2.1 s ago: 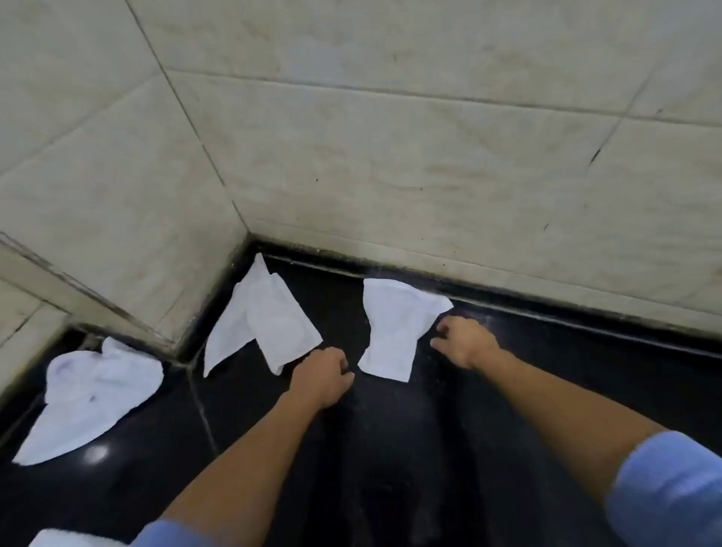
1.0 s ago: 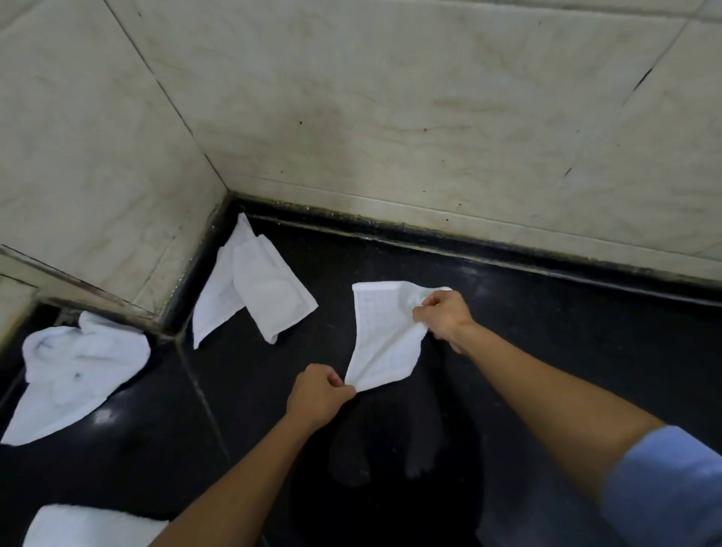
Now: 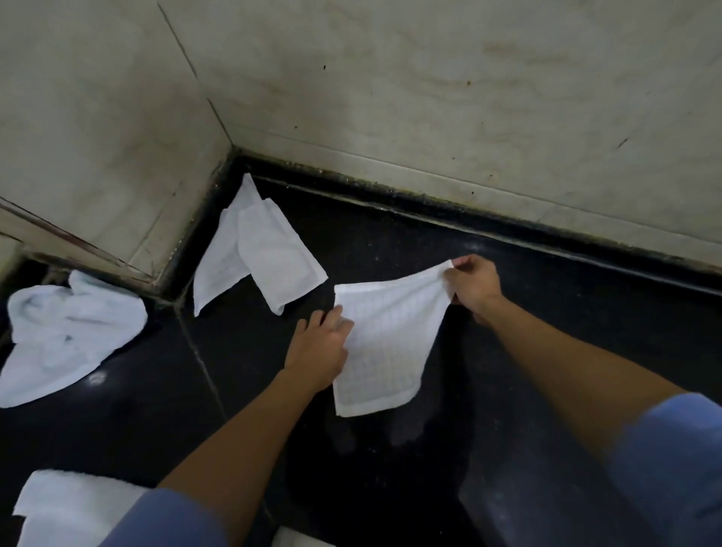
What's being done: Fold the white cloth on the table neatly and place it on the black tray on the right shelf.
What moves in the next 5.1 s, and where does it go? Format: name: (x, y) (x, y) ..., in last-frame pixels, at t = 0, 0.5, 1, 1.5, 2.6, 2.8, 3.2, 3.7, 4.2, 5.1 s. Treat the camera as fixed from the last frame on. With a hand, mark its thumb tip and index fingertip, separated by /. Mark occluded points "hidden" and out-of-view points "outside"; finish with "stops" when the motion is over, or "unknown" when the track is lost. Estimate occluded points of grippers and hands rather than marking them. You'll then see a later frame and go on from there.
white checked cloth: (386, 338) (384, 343) (396, 351) (397, 367) (409, 370) (411, 372) (407, 373) (410, 373) (363, 379) (374, 374)
left hand: (344, 345)/(350, 318) (344, 431)/(349, 422) (343, 454)/(349, 440) (362, 460)/(357, 435) (346, 334)/(347, 339) (360, 334)/(361, 335) (343, 411)/(340, 410) (354, 399)/(356, 371) (299, 391)/(299, 377) (339, 399)/(338, 364)
right hand: (450, 271)/(449, 268) (424, 342)/(422, 334) (467, 349)/(466, 343) (470, 439)/(471, 424) (468, 339)/(471, 337) (457, 342)/(453, 331) (473, 407)/(478, 406) (457, 365)/(463, 367) (360, 367)/(364, 371) (384, 357)/(383, 331)

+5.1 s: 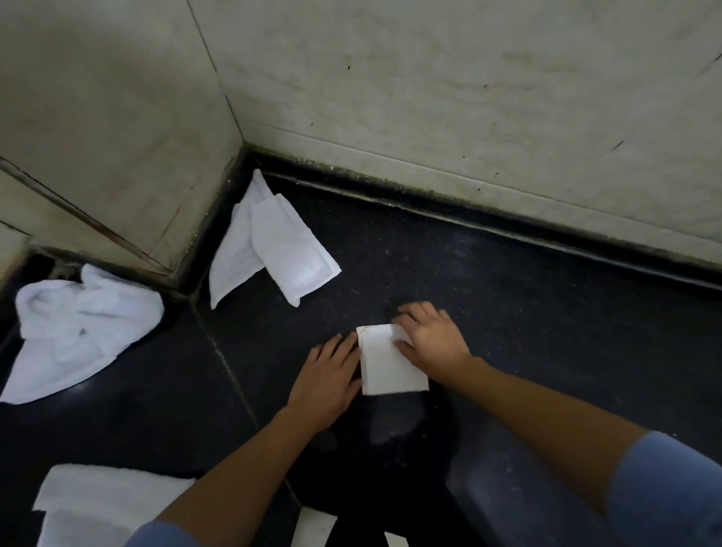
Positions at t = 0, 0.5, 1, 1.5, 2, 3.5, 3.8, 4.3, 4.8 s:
white checked cloth: (390, 361) (429, 373) outside outside outside outside outside outside hidden
left hand: (357, 385)/(355, 353) (340, 353)/(339, 337) (604, 450)/(593, 427) outside outside outside outside outside outside
right hand: (400, 344)/(397, 320) (433, 358)/(446, 356) outside outside outside outside outside outside outside

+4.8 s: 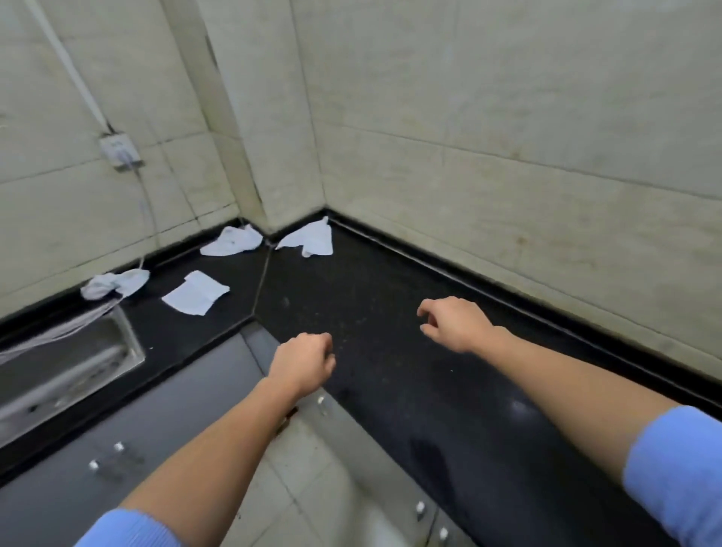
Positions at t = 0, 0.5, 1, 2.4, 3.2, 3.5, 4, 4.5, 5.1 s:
white checked cloth: (318, 240) (318, 240) (318, 240) (306, 245) (300, 302) (297, 301) (281, 304) (300, 305) (305, 296)
left hand: (332, 353)/(329, 352) (258, 289)/(257, 291) (236, 262)/(234, 265) (239, 256)/(239, 259) (277, 282)/(281, 277) (274, 284)/(281, 281) (245, 290)/(253, 292) (284, 290)/(293, 282) (279, 306)/(280, 309)
right hand: (420, 324)/(418, 313) (331, 276)/(331, 270) (304, 259)/(307, 254) (310, 241)/(312, 247) (320, 294)/(329, 291) (317, 293)/(315, 293) (307, 298)/(317, 298) (327, 279)/(331, 276) (308, 337)/(311, 326)

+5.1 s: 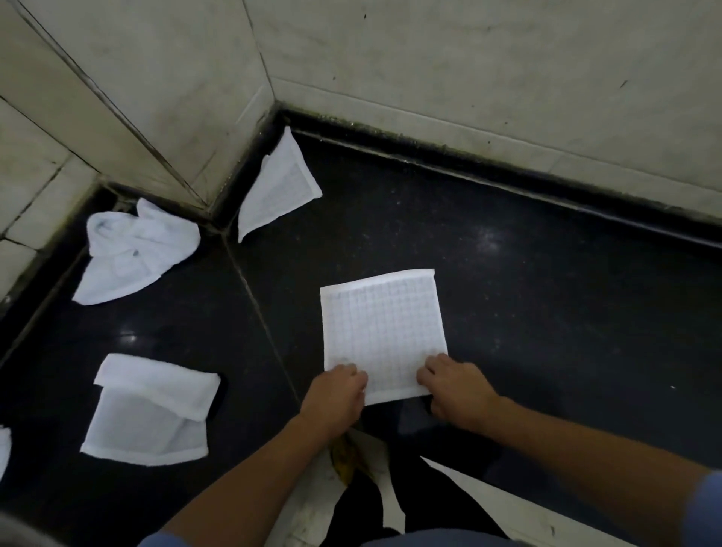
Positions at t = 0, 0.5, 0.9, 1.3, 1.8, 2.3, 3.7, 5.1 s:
white checked cloth: (384, 335) (396, 357) (402, 339) (398, 335) (396, 336) (399, 336) (364, 339) outside
left hand: (364, 387)/(360, 385) (351, 420)/(359, 412) (338, 326)/(344, 323) (328, 314)/(331, 306) (343, 359)/(337, 360) (353, 359)/(356, 337) (345, 357)/(341, 321) outside
right hand: (450, 425)/(439, 400) (450, 411)/(450, 405) (456, 315)/(455, 311) (452, 299)/(451, 287) (462, 350)/(465, 348) (444, 326)/(451, 327) (373, 337)/(375, 306) outside

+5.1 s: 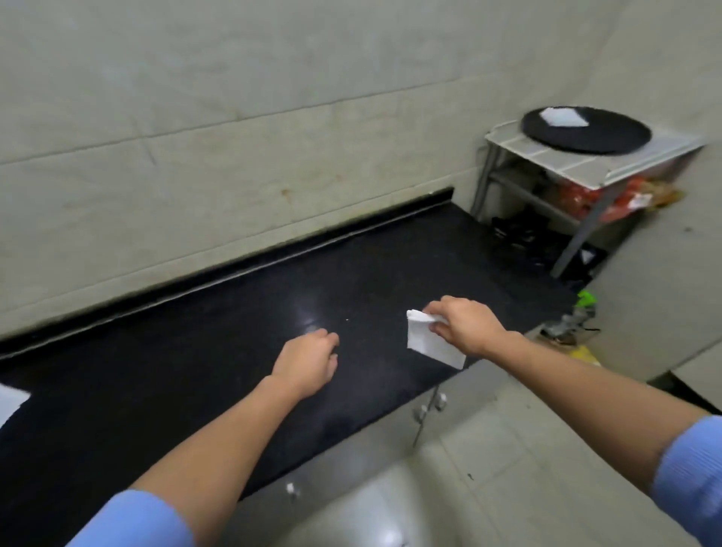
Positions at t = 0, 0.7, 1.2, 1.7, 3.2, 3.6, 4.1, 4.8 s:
white checked cloth: (433, 339) (682, 237) (663, 131) (599, 132) hidden hidden hidden hidden
left hand: (336, 351)/(333, 344) (589, 241)/(581, 239) (595, 158)/(590, 157) (582, 135)/(575, 132) (467, 337)/(454, 340) (383, 504)/(359, 508) outside outside
right hand: (430, 322)/(422, 313) (702, 221)/(685, 222) (677, 112)/(665, 112) (599, 114)/(589, 114) (454, 258)/(435, 254) (351, 369)/(327, 367) (158, 449)/(134, 450) outside

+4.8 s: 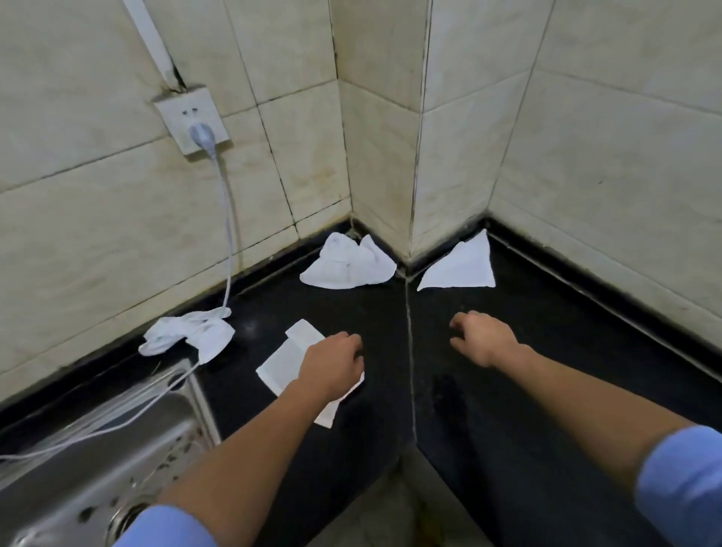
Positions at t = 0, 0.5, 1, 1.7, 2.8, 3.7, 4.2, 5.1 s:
white checked cloth: (463, 266) (469, 262) (459, 280) (496, 411) (502, 404) (504, 407) (512, 412) (507, 405)
left hand: (361, 351)/(358, 348) (360, 320)/(357, 321) (355, 329)/(352, 331) (438, 401)/(438, 398) (453, 415)/(448, 419) (483, 457)/(483, 442) (463, 379)/(468, 380) (449, 413)/(454, 408)
right hand: (450, 339)/(452, 324) (424, 274)/(437, 261) (447, 304)/(443, 303) (519, 478)/(507, 460) (553, 415)/(555, 405) (556, 469)/(552, 468) (586, 419)/(579, 416) (561, 448)/(563, 447)

